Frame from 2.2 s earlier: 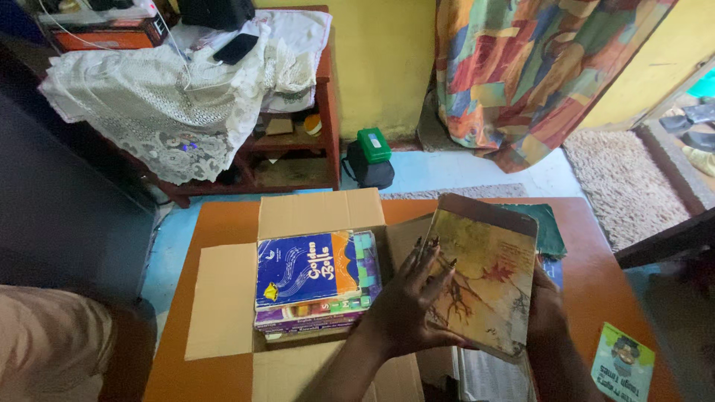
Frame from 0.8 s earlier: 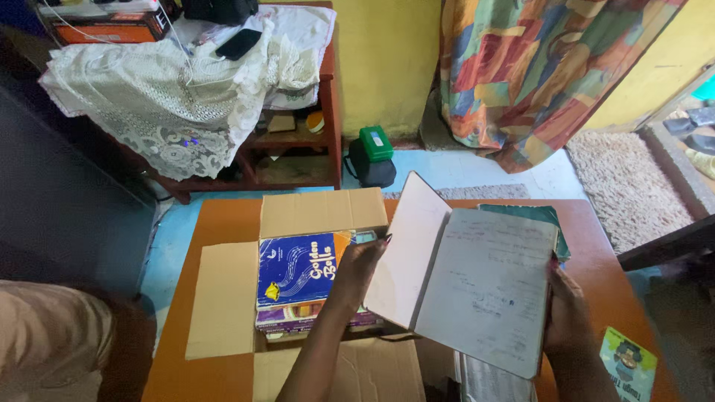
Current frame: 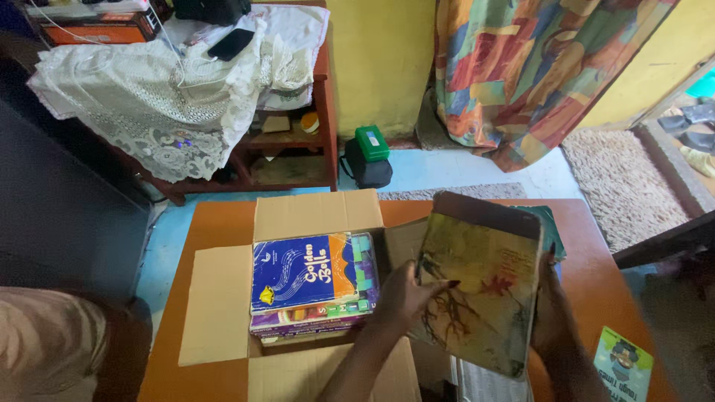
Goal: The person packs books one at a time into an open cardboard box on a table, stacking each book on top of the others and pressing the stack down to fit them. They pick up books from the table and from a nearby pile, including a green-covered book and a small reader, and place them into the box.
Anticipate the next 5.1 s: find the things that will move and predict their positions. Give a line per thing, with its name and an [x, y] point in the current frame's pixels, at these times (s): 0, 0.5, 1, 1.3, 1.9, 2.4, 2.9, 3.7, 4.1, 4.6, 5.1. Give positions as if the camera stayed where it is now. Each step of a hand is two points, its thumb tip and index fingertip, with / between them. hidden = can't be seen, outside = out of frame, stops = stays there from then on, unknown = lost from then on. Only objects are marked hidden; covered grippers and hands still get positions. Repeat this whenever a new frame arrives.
brown and yellow notebook with tree cover: [477, 281] [448, 283] [467, 266] [466, 281] [499, 298] [491, 288] [472, 282] [331, 280] [325, 274] [308, 277] [308, 278]
left hand: [447, 284]/[422, 276] [399, 252]/[435, 263] [431, 275]/[439, 255] [431, 262]/[441, 266] [454, 232]/[456, 227] [447, 231]/[440, 211] [423, 229]/[431, 243] [284, 253]/[261, 258] [269, 247]/[245, 253] [297, 313]/[265, 248] [296, 321]/[279, 257]
right hand: [539, 264]/[509, 253] [497, 303]/[495, 284] [525, 268]/[501, 257] [521, 277]/[506, 256] [541, 289]/[524, 287] [563, 285]/[542, 285] [527, 271]/[504, 268] [374, 268]/[370, 262] [355, 288]/[354, 275] [328, 288]/[346, 258] [341, 296]/[349, 259]

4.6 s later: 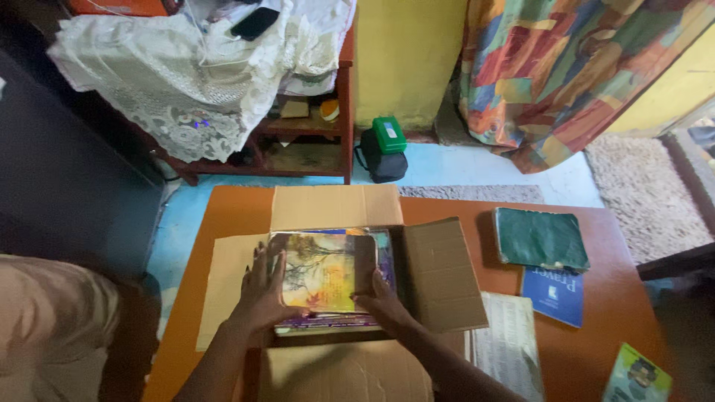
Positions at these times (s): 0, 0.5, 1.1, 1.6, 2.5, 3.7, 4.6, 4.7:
left hand: [313, 314]/[284, 245] [311, 322]/[298, 254] [403, 314]/[385, 268] [499, 388]/[487, 327] [548, 392]/[532, 341] [514, 317]/[505, 290] [538, 326]/[516, 280] [542, 332]/[518, 283]
right hand: [348, 291]/[365, 260] [360, 300]/[369, 262] [412, 324]/[415, 292] [513, 343]/[532, 322] [559, 384]/[580, 360] [541, 292]/[544, 281] [548, 313]/[557, 280] [552, 320]/[562, 287]

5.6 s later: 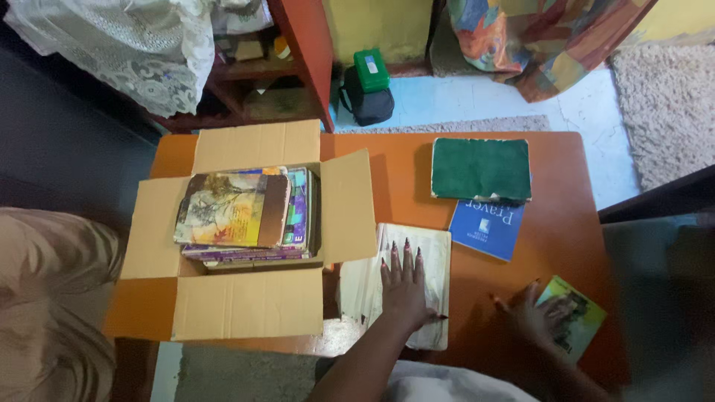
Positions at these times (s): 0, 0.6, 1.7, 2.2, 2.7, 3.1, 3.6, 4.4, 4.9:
green book with torn cover: [480, 169] [480, 169] [480, 169] [480, 169] [480, 169] [480, 165] [481, 165] [500, 169] [495, 206]
small Little Prayers for Tough Times book: [571, 317] [528, 301] [513, 299] stops
blue Prayer Made Practical book: [486, 227] [486, 227] [486, 227] [478, 223] [481, 220] [470, 211] [498, 291] stops
left hand: [440, 318]/[416, 253] [437, 313]/[415, 251] [473, 313]/[472, 266] [453, 215]/[439, 169] [443, 218]/[423, 181] [449, 217]/[427, 191] [450, 215]/[429, 185] [465, 160]/[465, 115] [462, 192]/[458, 182]
right hand: [481, 283]/[544, 263] [455, 301]/[482, 259] [476, 295]/[540, 252] [462, 207]/[506, 170] [442, 187]/[463, 148] [460, 194]/[468, 159] [484, 178]/[471, 151] [501, 153]/[499, 149] [567, 191]/[580, 179]

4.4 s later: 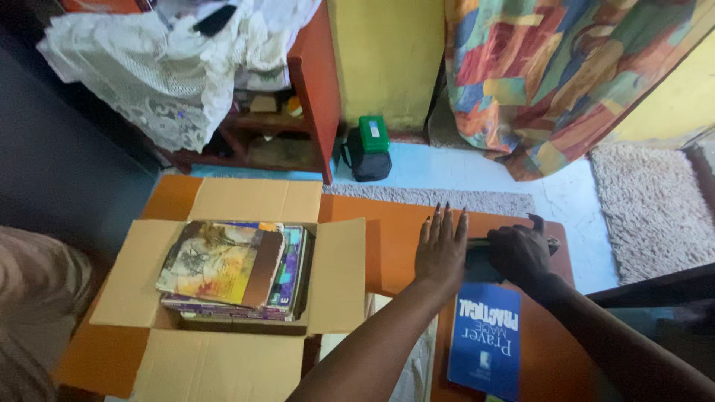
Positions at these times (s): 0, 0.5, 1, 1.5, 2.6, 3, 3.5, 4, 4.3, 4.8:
green book with torn cover: [489, 257] [482, 295] [494, 299] [491, 307] [467, 276] [456, 282] [450, 297] [454, 307] [476, 315] [501, 316]
small Little Prayers for Tough Times book: [495, 399] [495, 399] [495, 399] outside outside stops
left hand: [459, 253]/[461, 211] [454, 286]/[450, 273] [454, 293]/[453, 278] [454, 300]/[449, 281] [426, 293]/[429, 282] [420, 293]/[425, 289] [399, 269]/[412, 285] [387, 283]/[397, 297] [423, 289]/[423, 306] [444, 299]/[446, 304]
right hand: [492, 249]/[490, 245] [553, 304]/[566, 294] outside [541, 388]/[530, 395] [529, 305]/[483, 296] [479, 295]/[469, 284] [476, 311]/[468, 302] [501, 317]/[476, 303] [508, 324]/[492, 321] [520, 342]/[509, 325]

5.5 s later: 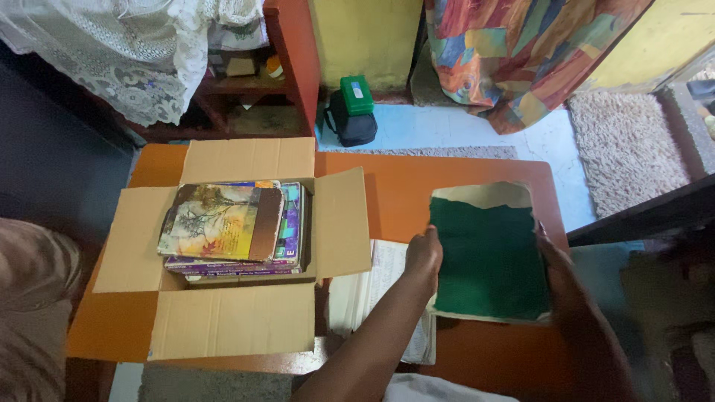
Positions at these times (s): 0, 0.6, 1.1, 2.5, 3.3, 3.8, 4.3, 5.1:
green book with torn cover: [488, 254] [460, 252] [456, 236] [479, 251] [466, 247] [462, 248] [452, 266] [432, 196]
left hand: [428, 226]/[431, 243] [423, 213]/[466, 213] [391, 208]/[438, 215] [439, 244]/[444, 231] [431, 252]/[436, 237] [396, 222]/[431, 230] [407, 229]/[432, 237] [405, 202]/[410, 187]
right hand: [541, 231]/[522, 239] [504, 237]/[479, 238] [496, 266]/[491, 244] [545, 242]/[525, 238] [506, 252]/[495, 232] [504, 258]/[495, 238] [504, 268]/[493, 258] [487, 203]/[472, 192]

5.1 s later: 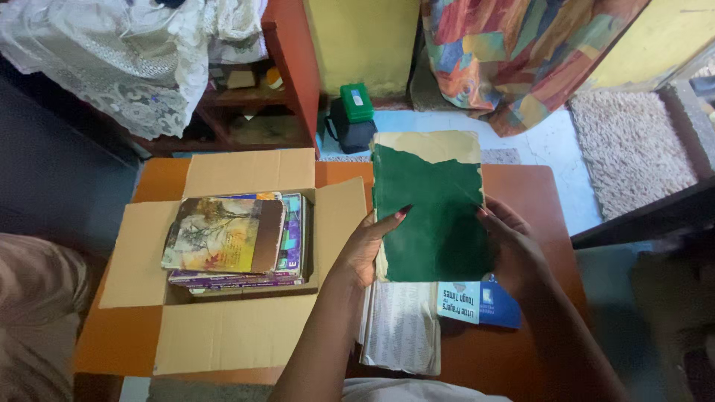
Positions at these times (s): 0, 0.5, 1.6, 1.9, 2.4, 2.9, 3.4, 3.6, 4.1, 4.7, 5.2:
green book with torn cover: [430, 207] [389, 184] [302, 169] [297, 198] [320, 213] [305, 193] [319, 234] [314, 227] [287, 226] [269, 215] [253, 211]
left hand: [403, 214]/[408, 198] [360, 197]/[366, 182] [240, 177]/[280, 175] [235, 174]/[274, 188] [265, 196]/[294, 197] [249, 190]/[280, 194] [282, 209]/[308, 212] [275, 205]/[294, 204] [268, 222]/[280, 216] [252, 213]/[275, 222] [202, 205]/[223, 209]
right hand: [486, 213]/[471, 201] [444, 210]/[433, 205] [348, 203]/[350, 187] [355, 192]/[354, 176] [379, 199]/[359, 206] [343, 219]/[344, 214] [368, 205]/[364, 195] [357, 226]/[353, 221] [329, 222]/[328, 223] [299, 212]/[315, 199] [287, 207]/[304, 189]

